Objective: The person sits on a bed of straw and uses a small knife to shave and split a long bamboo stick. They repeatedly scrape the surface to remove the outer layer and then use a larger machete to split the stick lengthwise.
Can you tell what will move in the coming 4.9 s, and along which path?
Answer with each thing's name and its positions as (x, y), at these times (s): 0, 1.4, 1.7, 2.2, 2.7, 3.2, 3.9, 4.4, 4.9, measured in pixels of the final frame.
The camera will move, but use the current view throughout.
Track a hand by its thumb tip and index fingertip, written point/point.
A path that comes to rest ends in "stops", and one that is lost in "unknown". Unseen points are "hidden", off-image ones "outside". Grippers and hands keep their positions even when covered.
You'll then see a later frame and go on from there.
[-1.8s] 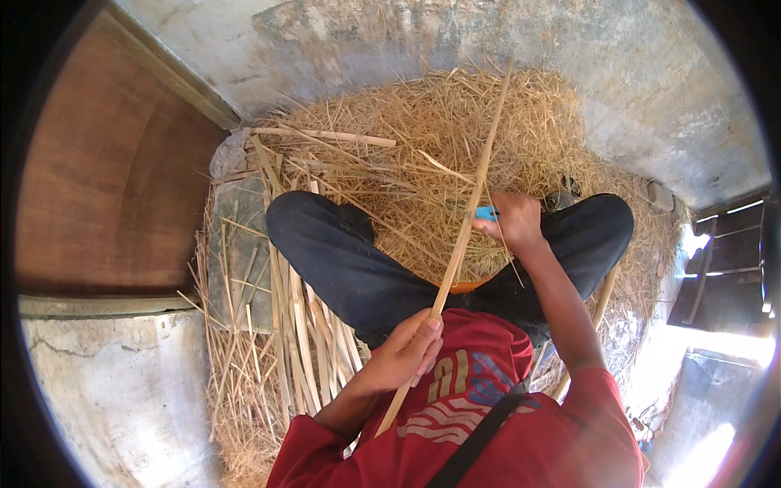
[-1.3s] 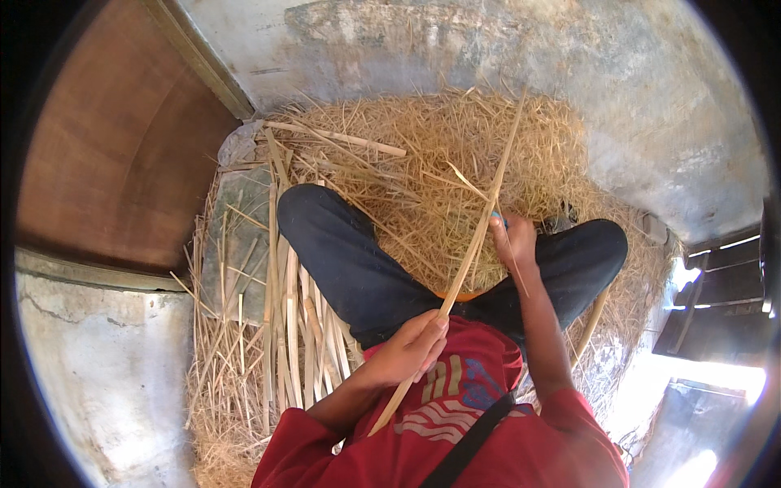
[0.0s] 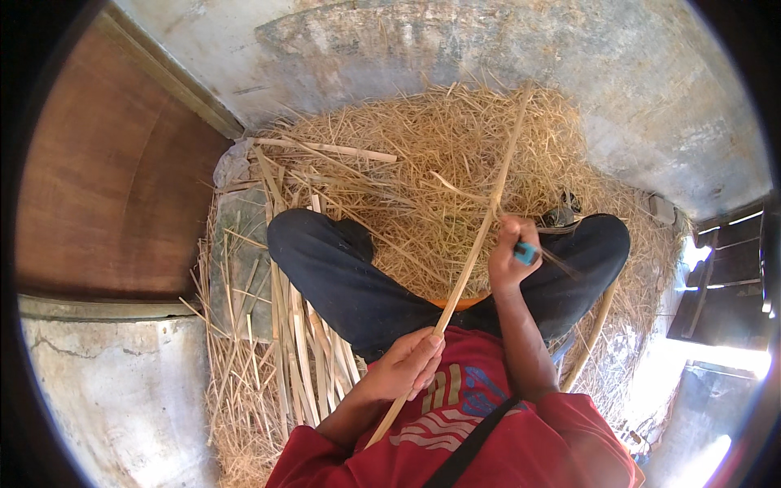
long bamboo stick: (473, 256) (458, 258) (456, 261) (458, 261) (460, 255) (463, 259) (458, 284) (292, 165) (290, 133)
small blue-handled knife: (525, 253) (457, 300) (471, 262) (480, 244) (482, 257) (489, 243) (478, 293) (536, 322) (524, 337)
left hand: (435, 334)/(436, 358) (424, 349)/(423, 365) (423, 352)/(420, 366) (423, 347)/(421, 363) (423, 345)/(422, 365) (426, 353)/(422, 364) (398, 372)/(403, 330) (41, 323)/(80, 330) unknown
right hand: (506, 220)/(503, 218) (441, 318)/(481, 296) (452, 281)/(491, 260) (463, 252)/(492, 248) (469, 264)/(494, 265) (472, 256)/(505, 240) (486, 276)/(478, 311) (529, 337)/(526, 326) (518, 337)/(519, 343)

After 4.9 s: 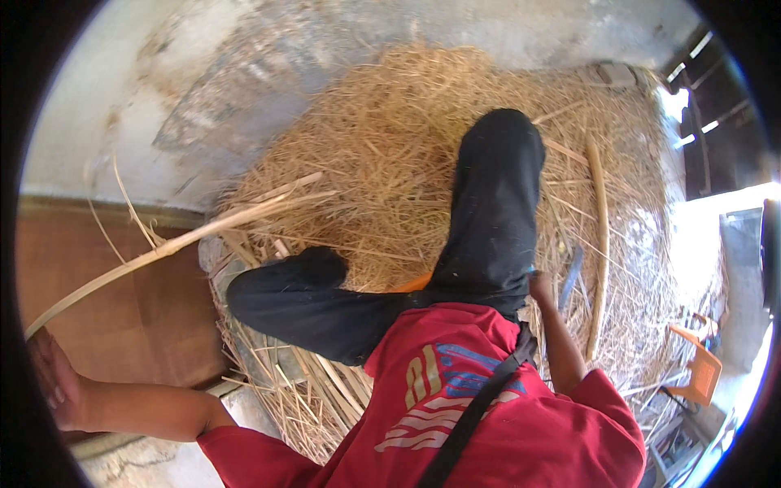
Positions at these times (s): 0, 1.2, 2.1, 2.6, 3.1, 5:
long bamboo stick: (177, 244) (142, 182) (171, 195) (164, 170) (167, 168) hidden
machete with wooden handle: (569, 281) hidden (149, 180) (184, 201) (207, 182) (280, 187)
right hand: (526, 274)/(531, 278) (577, 296)/(582, 308) (189, 276)/(204, 262) (224, 276)/(234, 259) (240, 259)/(247, 241) (309, 238)/(312, 227)

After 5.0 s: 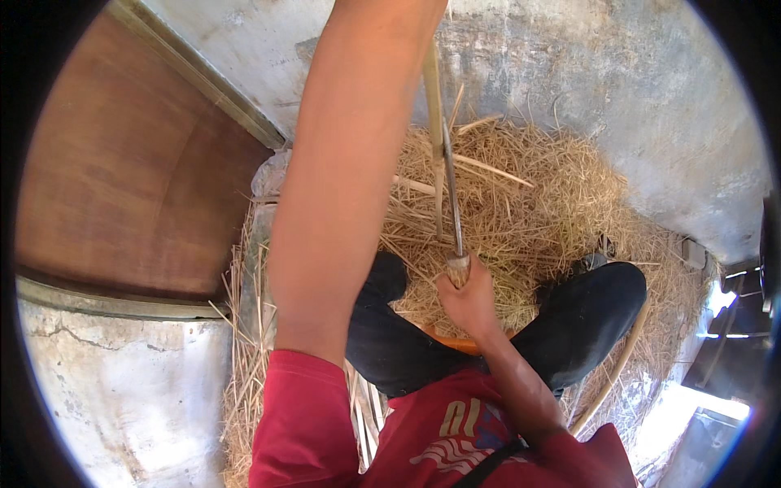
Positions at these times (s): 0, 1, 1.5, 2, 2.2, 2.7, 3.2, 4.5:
long bamboo stick: hidden hidden hidden (410, 122) (402, 115) (390, 103) (363, 86) (350, 101)
machete with wooden handle: (453, 201) (578, 146) (483, 181) (447, 201) (507, 161) (441, 198) (438, 273) (370, 157)
right hand: (445, 265)/(452, 256) (465, 247)/(481, 231) (475, 267)/(481, 254) (446, 272)/(451, 263) (473, 264)/(476, 260) (448, 269)/(448, 264) (432, 302)/(437, 297) (384, 262)/(388, 244)

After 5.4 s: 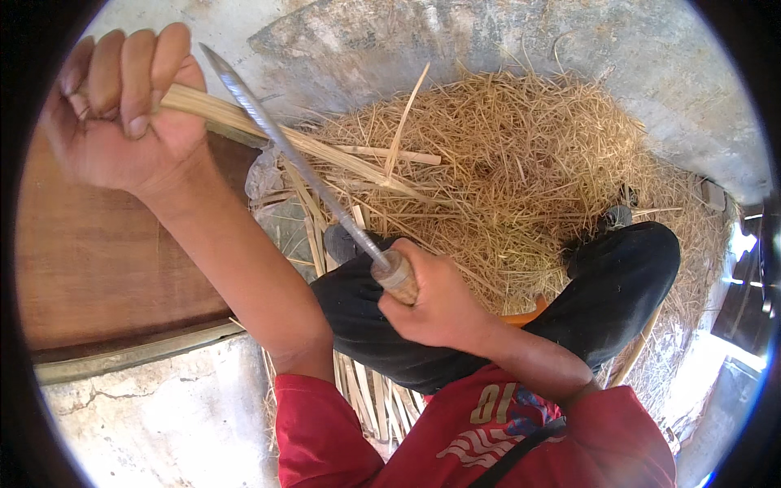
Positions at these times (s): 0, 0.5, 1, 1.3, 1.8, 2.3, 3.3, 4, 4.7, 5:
long bamboo stick: (275, 132) (266, 137) (268, 135) (266, 142) (262, 182) (261, 185) (286, 103) (279, 132) (251, 118) (276, 134)
machete with wooden handle: (311, 177) (370, 179) (428, 224) (437, 209) (404, 210) (291, 196) (369, 167) (343, 178) (435, 231) (307, 170)
right hand: (394, 290)/(395, 259) (394, 276)/(395, 258) (434, 273)/(438, 263) (448, 289)/(450, 274) (415, 281)/(416, 266) (378, 297)/(374, 272) (377, 273)/(380, 254) (370, 270)/(369, 244) (432, 277)/(432, 266) (358, 295)/(359, 269)

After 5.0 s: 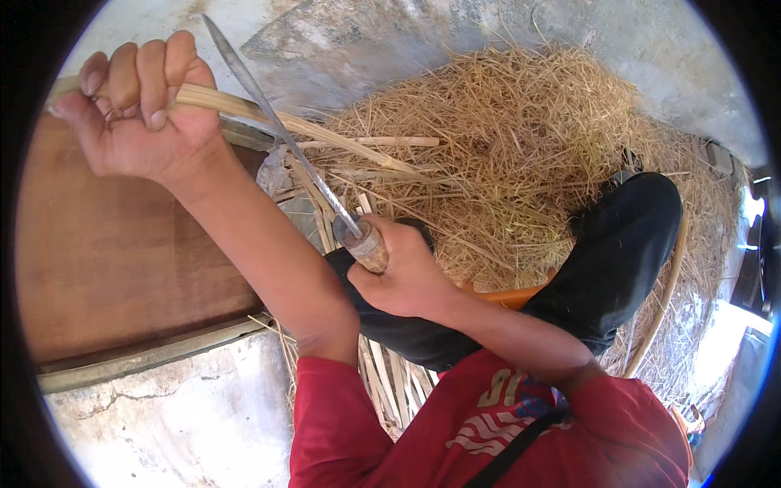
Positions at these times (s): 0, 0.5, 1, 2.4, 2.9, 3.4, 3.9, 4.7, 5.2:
long bamboo stick: (259, 113) (253, 123) (269, 90) (283, 70) (298, 66) (273, 79) (270, 89) (268, 90) (258, 99)
machete with wooden handle: (299, 152) (361, 173) (419, 188) (387, 168) (423, 178) (340, 139) (323, 157) (318, 143) (309, 149)
right hand: (355, 265)/(356, 241) (380, 250)/(381, 238) (416, 246)/(418, 243) (396, 238)/(398, 222) (419, 236)/(420, 219) (370, 248)/(370, 224) (350, 244)/(347, 212) (361, 245)/(360, 220) (372, 253)/(373, 233)

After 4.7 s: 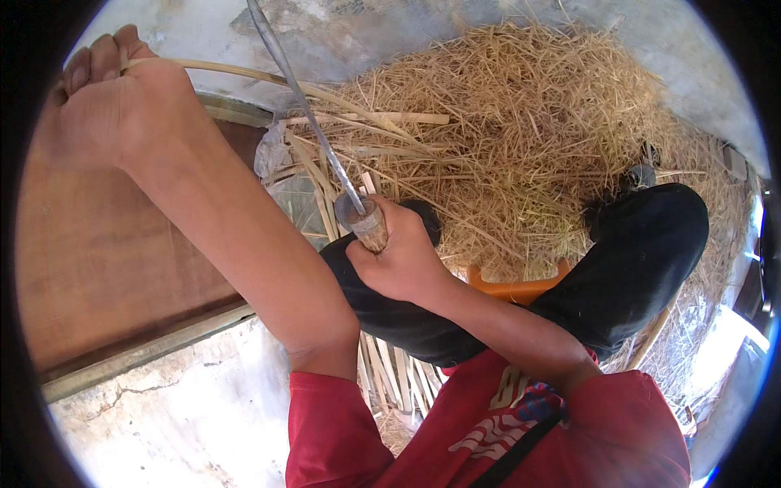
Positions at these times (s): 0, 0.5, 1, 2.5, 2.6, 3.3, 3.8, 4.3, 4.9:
long bamboo stick: (250, 73) (240, 84) hidden hidden (247, 101) (285, 23) (274, 136) (229, 190) (468, 212)
machete with wooden handle: (315, 128) (304, 135) (351, 173) (302, 149) (372, 145) (450, 198) (651, 202) (679, 238) (741, 291)
right hand: (364, 243)/(363, 214) (376, 254)/(377, 230) (387, 265)/(386, 244) (371, 261)/(374, 243) (391, 247)/(393, 233) (437, 243)/(440, 235) (614, 287)/(621, 286) (625, 313)/(633, 305) (658, 301)/(662, 280)

